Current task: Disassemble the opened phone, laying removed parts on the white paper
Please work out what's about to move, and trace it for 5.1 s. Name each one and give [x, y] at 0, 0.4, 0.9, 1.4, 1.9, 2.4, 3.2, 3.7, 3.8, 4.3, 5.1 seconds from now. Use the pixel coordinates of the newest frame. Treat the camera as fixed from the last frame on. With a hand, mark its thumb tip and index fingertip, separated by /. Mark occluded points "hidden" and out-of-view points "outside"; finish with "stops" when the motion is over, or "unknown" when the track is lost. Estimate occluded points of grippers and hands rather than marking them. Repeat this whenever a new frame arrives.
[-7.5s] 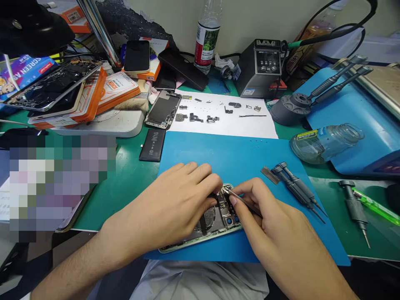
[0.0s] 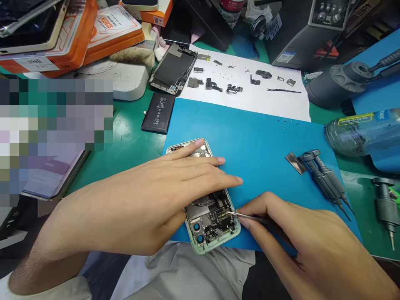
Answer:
opened mint green phone chassis: [202, 200] [202, 200] [202, 200] [213, 202] [243, 188] [263, 217] [248, 203] [248, 203] [248, 203] [247, 203] [243, 201]
metal tweezers: hidden [257, 221] [260, 223] [317, 207] [338, 205] [310, 191] [264, 175] [262, 176] [263, 176] [262, 174] [253, 173]
left hand: [182, 195]/[241, 188] [188, 193]/[239, 187] [182, 192]/[239, 187] [182, 197]/[248, 186] [241, 191]/[259, 141] [236, 213]/[254, 217] [229, 191]/[238, 188] [230, 191]/[238, 191] [230, 191]/[236, 191] [231, 191]/[236, 190] [229, 189]/[235, 189]

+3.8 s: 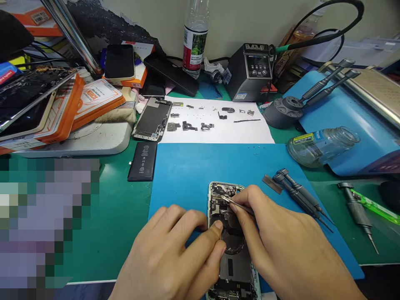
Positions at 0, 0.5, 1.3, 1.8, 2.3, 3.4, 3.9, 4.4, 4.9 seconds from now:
metal tweezers: [241, 207] [239, 206] [233, 207] [232, 209] [232, 210] [235, 208] [289, 209] [344, 202] [351, 188]
left hand: [214, 232]/[221, 228] [215, 232]/[221, 227] [213, 229]/[220, 226] [214, 230]/[219, 228] [213, 231]/[220, 229] [214, 230]/[219, 226] [215, 230]/[219, 225] [206, 232]/[217, 226] [214, 240]/[223, 216]
right hand: [243, 203]/[238, 213] [239, 201]/[237, 213] [239, 200]/[231, 213] [231, 204]/[228, 212] [231, 204]/[227, 211] [231, 201]/[228, 209] [256, 190]/[260, 174] [326, 191]/[315, 172] [335, 179]/[333, 156]

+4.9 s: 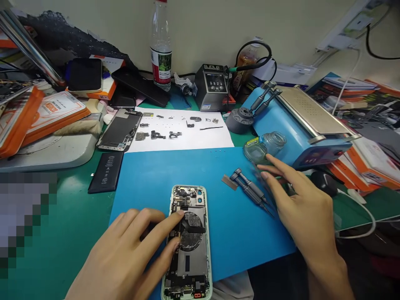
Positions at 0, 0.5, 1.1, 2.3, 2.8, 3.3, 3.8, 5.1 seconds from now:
opened mint green phone chassis: [188, 238] [190, 242] [185, 236] [179, 225] [183, 214] [184, 213] [183, 213] [186, 217]
metal tweezers: [281, 178] [276, 186] [275, 187] [283, 198] stops
gray precision screwdriver: hidden hidden hidden [269, 207] [233, 175] [225, 174] [225, 174] [229, 177]
left hand: [170, 237]/[182, 213] [177, 261]/[182, 227] [175, 294]/[169, 257] [139, 244]/[183, 209] [176, 224]/[189, 202] [177, 221]/[186, 204] [181, 228]/[186, 203] [186, 205]/[194, 200]
right hand: [268, 172]/[267, 153] [286, 171]/[270, 168] [281, 172]/[268, 169] [269, 213]/[259, 204] [225, 182]/[243, 151] [215, 180]/[228, 150] [216, 180]/[229, 150] [222, 183]/[238, 153]

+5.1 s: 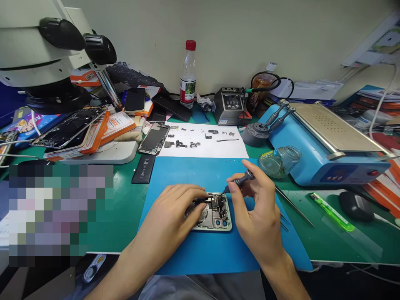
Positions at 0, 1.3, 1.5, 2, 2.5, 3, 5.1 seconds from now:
gray precision screwdriver: [239, 182] [230, 192] [227, 198] [228, 197] [240, 191] [221, 181] hidden
left hand: [202, 203]/[209, 199] [198, 201]/[203, 207] [198, 201]/[203, 206] [187, 196]/[189, 208] [200, 205]/[203, 208] [185, 201]/[191, 206] [206, 207]/[210, 210]
right hand: [233, 187]/[246, 161] [219, 198]/[231, 173] [215, 200]/[225, 180] [231, 202]/[230, 174] [232, 194]/[244, 166] [222, 178]/[237, 150] unknown

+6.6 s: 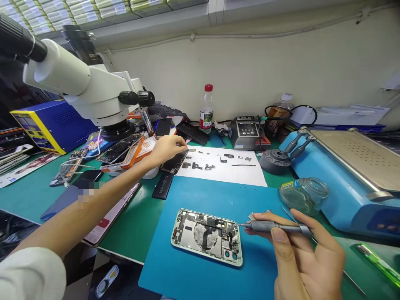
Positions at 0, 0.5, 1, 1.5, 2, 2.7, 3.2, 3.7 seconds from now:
opened mint green phone chassis: [207, 236] [207, 236] [207, 236] [207, 236] [207, 236] [199, 237] [195, 235] [195, 235]
gray precision screwdriver: [275, 227] [273, 226] [271, 225] [272, 226] [273, 229] [213, 201] [201, 200] [192, 203]
right hand: [275, 227]/[288, 212] [273, 224]/[284, 209] [273, 224]/[283, 209] [273, 223]/[286, 208] [271, 222]/[292, 205] [209, 207]/[218, 181] [201, 210]/[201, 182] [195, 209]/[185, 187]

